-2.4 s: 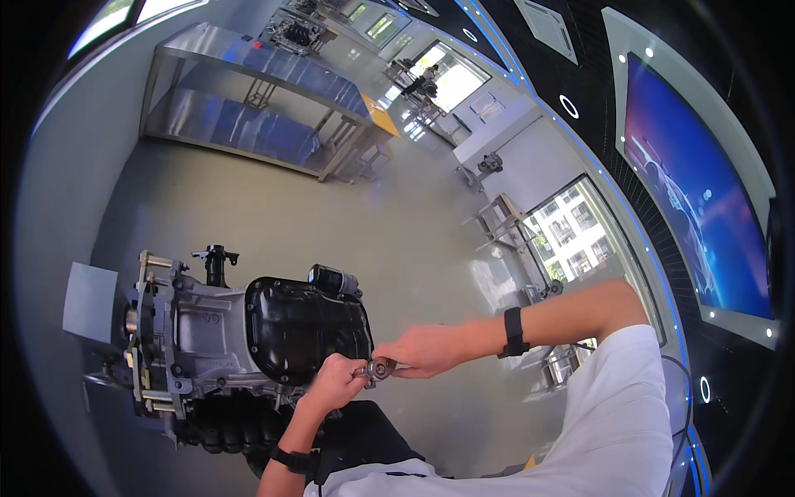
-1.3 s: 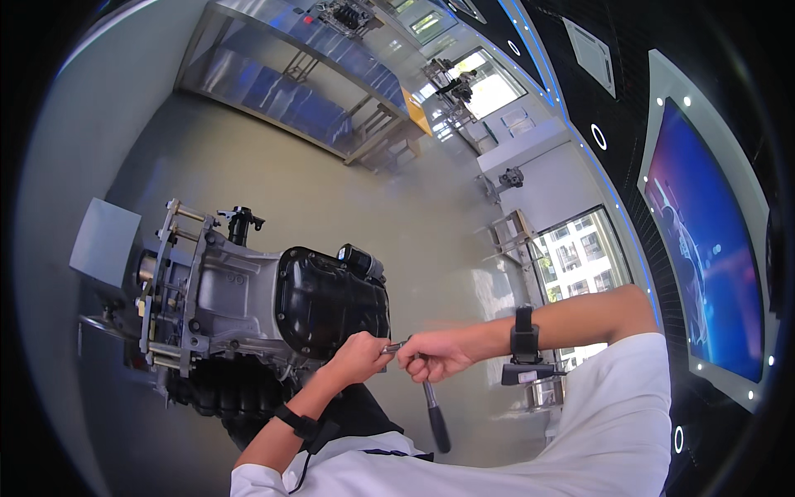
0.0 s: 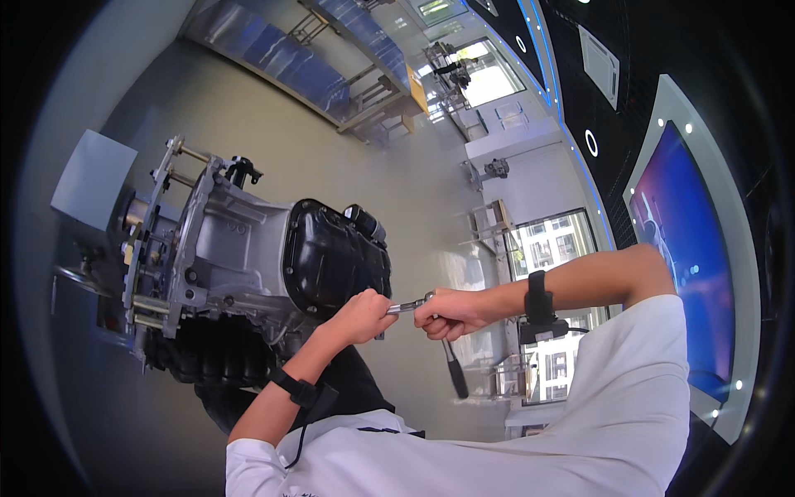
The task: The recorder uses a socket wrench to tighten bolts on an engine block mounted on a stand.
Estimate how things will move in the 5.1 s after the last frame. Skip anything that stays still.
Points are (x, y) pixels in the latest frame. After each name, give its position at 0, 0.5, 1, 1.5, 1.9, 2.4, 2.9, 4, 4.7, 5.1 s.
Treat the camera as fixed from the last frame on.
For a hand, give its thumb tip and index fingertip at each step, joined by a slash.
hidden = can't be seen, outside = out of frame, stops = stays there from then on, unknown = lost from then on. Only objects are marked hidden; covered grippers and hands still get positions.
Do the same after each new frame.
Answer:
ratchet socket wrench with extension: (442, 333) (436, 310) (449, 323) (441, 302) (400, 331) (362, 313) (417, 321) (403, 314) (381, 293) (381, 334)
left hand: (393, 314)/(384, 317) (394, 321)/(383, 324) (398, 311)/(388, 314) (402, 316)/(393, 315) (361, 322)/(352, 322) (333, 310)/(329, 316) (409, 306)/(390, 316) (377, 317)/(364, 320) (357, 302)/(343, 314) (355, 317)/(347, 319)
right hand: (433, 329)/(440, 326) (433, 310)/(446, 304) (438, 324)/(440, 325) (446, 329)/(452, 327) (392, 343)/(407, 339) (410, 341)/(406, 339) (434, 346)/(432, 342) (432, 329)/(425, 316) (427, 308)/(429, 293) (431, 403)/(422, 384)

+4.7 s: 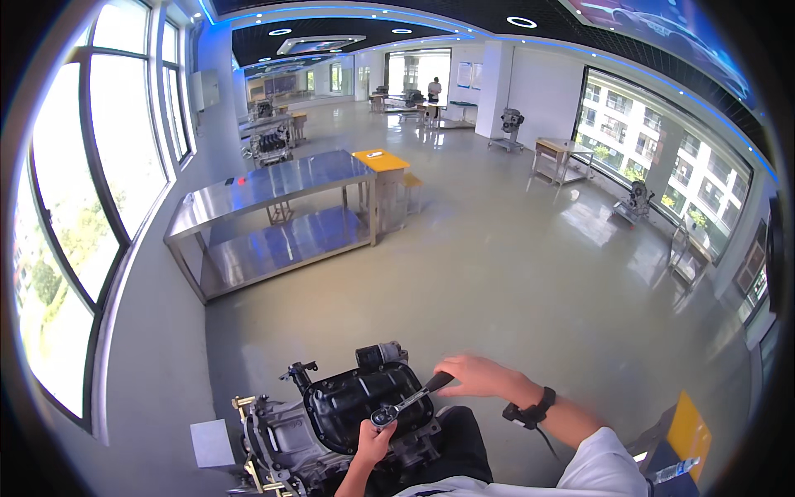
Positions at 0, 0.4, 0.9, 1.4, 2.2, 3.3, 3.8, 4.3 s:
ratchet socket wrench with extension: (402, 405) (418, 436) (411, 401) (425, 398) (411, 402) (425, 442) (382, 386) (445, 425)
left hand: (397, 419)/(392, 433) (402, 430)/(400, 433) (404, 419)/(396, 431) (412, 419)/(405, 427) (404, 425)/(394, 436) (398, 436)/(398, 440) (394, 416)/(388, 434) (407, 428)/(403, 438)
right hand: (444, 392)/(444, 375) (477, 475)/(471, 458) (441, 375)/(428, 361) (455, 379)/(447, 363) (436, 369)/(429, 360) (482, 478)/(468, 460) (370, 330)/(367, 336) (494, 402)/(488, 413)

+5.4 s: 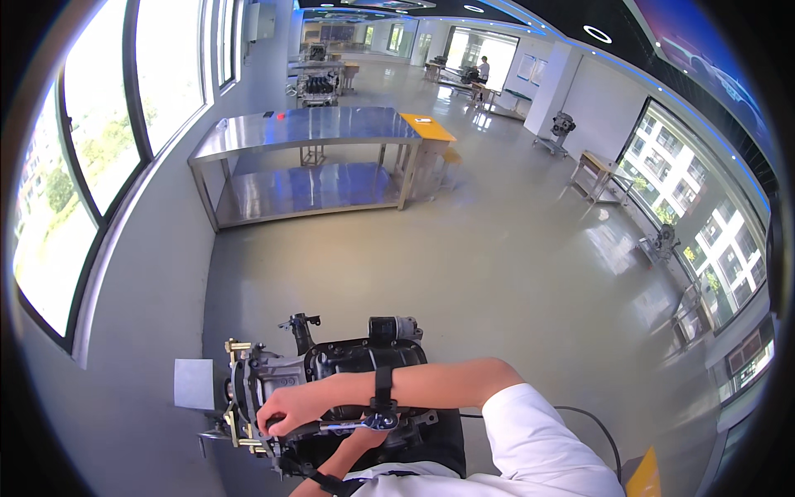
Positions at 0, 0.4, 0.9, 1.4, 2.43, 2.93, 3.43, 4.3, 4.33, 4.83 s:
ratchet socket wrench with extension: (350, 425) (416, 375) (447, 422) (355, 388) (432, 421) (447, 408) (370, 414) (419, 422) (421, 426) (427, 422)
left hand: (395, 415)/(395, 414) (406, 401)/(396, 415) (413, 413)/(405, 422) (400, 399)/(392, 412) (411, 406)/(407, 411) (425, 419)/(421, 418) (406, 413)/(389, 427) (400, 405)/(398, 410) (400, 407)/(400, 411) (402, 415)/(405, 415)
right hand: (278, 432)/(274, 432) (443, 324)/(447, 337) (500, 411)/(486, 425) (288, 382)/(285, 373) (475, 442)/(474, 444) (473, 405)/(457, 395) (359, 408)/(340, 401) (447, 452)/(449, 442) (442, 456)/(445, 446) (444, 435)/(437, 418)

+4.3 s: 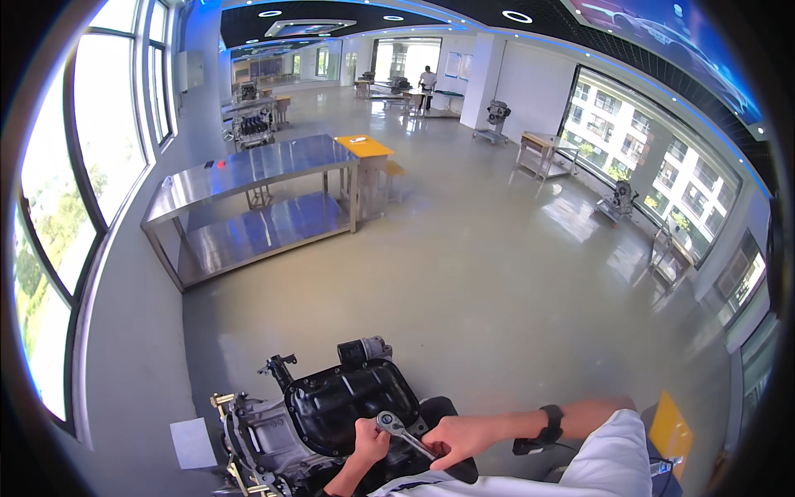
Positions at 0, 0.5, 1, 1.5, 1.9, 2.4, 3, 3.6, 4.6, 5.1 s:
ratchet socket wrench with extension: (411, 437) (416, 432) (364, 425) (365, 449) (393, 401) (421, 415) (369, 439) (412, 437) (377, 450) (397, 407)
left hand: (388, 424)/(389, 428) (392, 431)/(395, 431) (393, 426)/(392, 432) (406, 443)/(403, 445) (385, 408)/(383, 423) (404, 422)/(397, 429) (409, 430)/(403, 437) (396, 420)/(396, 423) (414, 443)/(405, 445) (387, 409)/(385, 420)
right hand: (437, 462)/(438, 451) (434, 441)/(425, 427) (336, 418)/(328, 418) (335, 447)/(327, 445) (416, 399)/(419, 392) (438, 425)/(433, 420) (336, 445)/(328, 445) (421, 465)/(448, 447) (349, 446)/(338, 445) (414, 416)/(421, 406)

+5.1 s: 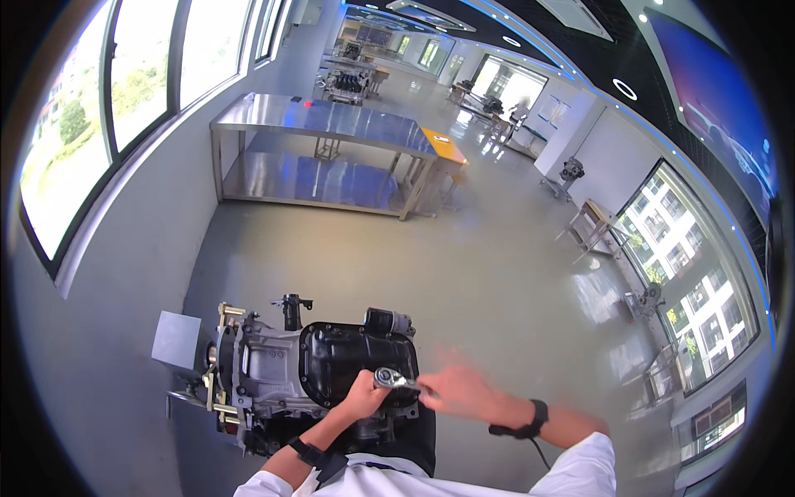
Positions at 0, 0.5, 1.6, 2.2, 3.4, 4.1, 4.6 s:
ratchet socket wrench with extension: (405, 384) (416, 376) (425, 422) (382, 418) (427, 371) (441, 389) (448, 387)
left hand: (392, 383)/(384, 392) (408, 401)/(393, 406) (408, 405)/(406, 402) (401, 412)/(403, 410) (420, 395)/(410, 401) (428, 376)/(419, 392) (427, 380)/(419, 395)
right hand: (420, 397)/(429, 390) (422, 368)/(418, 350) (431, 447)/(439, 439) (355, 408)/(340, 408) (405, 359)/(405, 356) (426, 410)/(447, 415) (439, 404)/(459, 399)

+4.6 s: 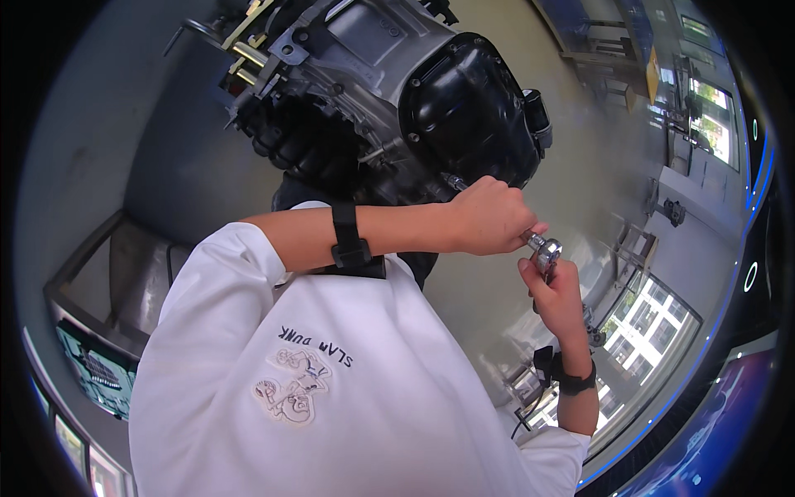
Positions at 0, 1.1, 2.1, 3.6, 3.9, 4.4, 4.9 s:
ratchet socket wrench with extension: (545, 261) (558, 277) (526, 274) (540, 291) (543, 285) (506, 286) (523, 266)
left hand: (538, 231)/(509, 229) (425, 189)/(443, 171) (420, 170)/(430, 163) (540, 256)/(515, 259) (544, 252)/(521, 255) (513, 250)/(494, 248) (497, 251)/(497, 248)
right hand: (520, 264)/(538, 281) (545, 291)/(541, 295) (521, 286)/(522, 288) (525, 290)/(518, 293) (529, 285)/(522, 288) (495, 292)/(489, 287) (539, 243)/(547, 251)

